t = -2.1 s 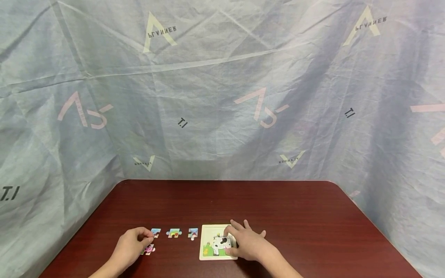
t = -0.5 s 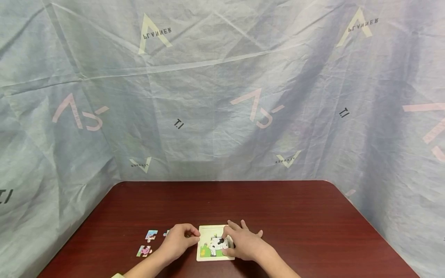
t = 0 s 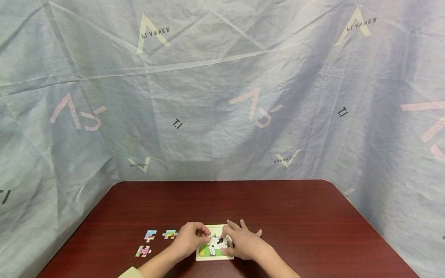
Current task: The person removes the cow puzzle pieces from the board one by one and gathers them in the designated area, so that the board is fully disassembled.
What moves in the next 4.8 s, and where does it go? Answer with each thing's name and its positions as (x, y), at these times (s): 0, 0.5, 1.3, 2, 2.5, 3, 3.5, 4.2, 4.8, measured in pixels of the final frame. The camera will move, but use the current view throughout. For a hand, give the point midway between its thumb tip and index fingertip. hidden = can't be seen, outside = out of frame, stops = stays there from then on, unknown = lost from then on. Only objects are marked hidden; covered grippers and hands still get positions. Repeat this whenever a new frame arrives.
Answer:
white cow-body puzzle piece: (213, 242) (213, 242) (214, 241) (212, 239) (208, 239) (198, 240) (185, 242) (172, 247) (164, 249)
left hand: (212, 239) (216, 240) (217, 240) (216, 233) (209, 232) (199, 233) (187, 235) (174, 240) (168, 242)

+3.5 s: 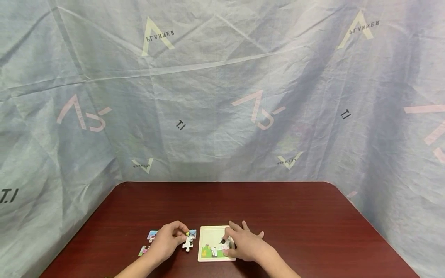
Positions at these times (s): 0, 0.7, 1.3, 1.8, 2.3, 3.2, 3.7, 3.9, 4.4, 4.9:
white cow-body puzzle piece: (188, 242) (174, 248) (167, 249) stops
left hand: (190, 236) (176, 241) (170, 242) (170, 242) (171, 242) (198, 241) (216, 241) (220, 242) (226, 242) (227, 243)

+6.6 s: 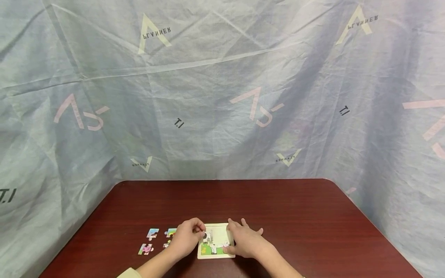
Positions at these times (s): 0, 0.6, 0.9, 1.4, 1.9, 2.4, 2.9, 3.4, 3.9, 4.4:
black-spotted cow puzzle piece: (207, 237) (193, 240) (189, 242) (188, 245) stops
left hand: (207, 233) (192, 236) (188, 239) (187, 242) (188, 243) (197, 244) (207, 247) stops
right hand: (226, 238) (227, 236) (227, 238) (228, 238) (224, 243) (223, 246) stops

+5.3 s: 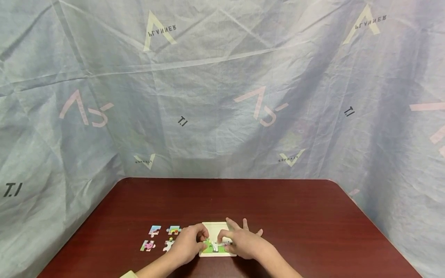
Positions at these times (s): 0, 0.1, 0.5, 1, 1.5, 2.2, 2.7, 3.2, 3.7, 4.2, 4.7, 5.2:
green and yellow corner puzzle piece: (208, 247) (207, 246) (204, 245) (191, 247) (178, 250) (160, 256) (148, 261) (141, 263) (138, 263) (138, 263) hidden hidden
left hand: (210, 243) (209, 241) (205, 237) (193, 240) (181, 244) (164, 248) (152, 252) (145, 255) (143, 254) (145, 252) (166, 248) (183, 242)

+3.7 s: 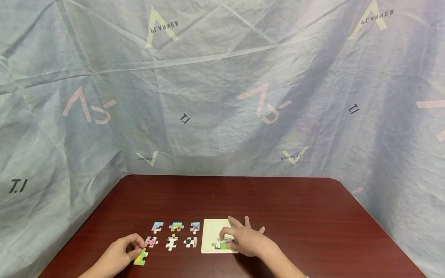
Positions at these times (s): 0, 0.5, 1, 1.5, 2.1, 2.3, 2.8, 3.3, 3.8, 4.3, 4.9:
green cow-leg puzzle piece: (220, 246) (220, 246) (220, 246) (220, 246) (220, 246) (220, 246) (220, 246) (222, 246) (221, 245) (220, 243) (212, 242)
left hand: (146, 250) (148, 248) (169, 245) (185, 239) (203, 238) (208, 239) (219, 242) (220, 246) (220, 245) (218, 240) (211, 236)

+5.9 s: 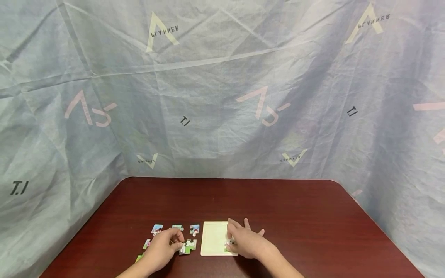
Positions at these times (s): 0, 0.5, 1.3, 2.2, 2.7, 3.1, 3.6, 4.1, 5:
green cow-leg puzzle piece: (185, 249) (177, 255) (169, 258) (166, 262) stops
left hand: (185, 244) (177, 249) (171, 251) (169, 253) (183, 250) (201, 249) (221, 246) (226, 245) (227, 247)

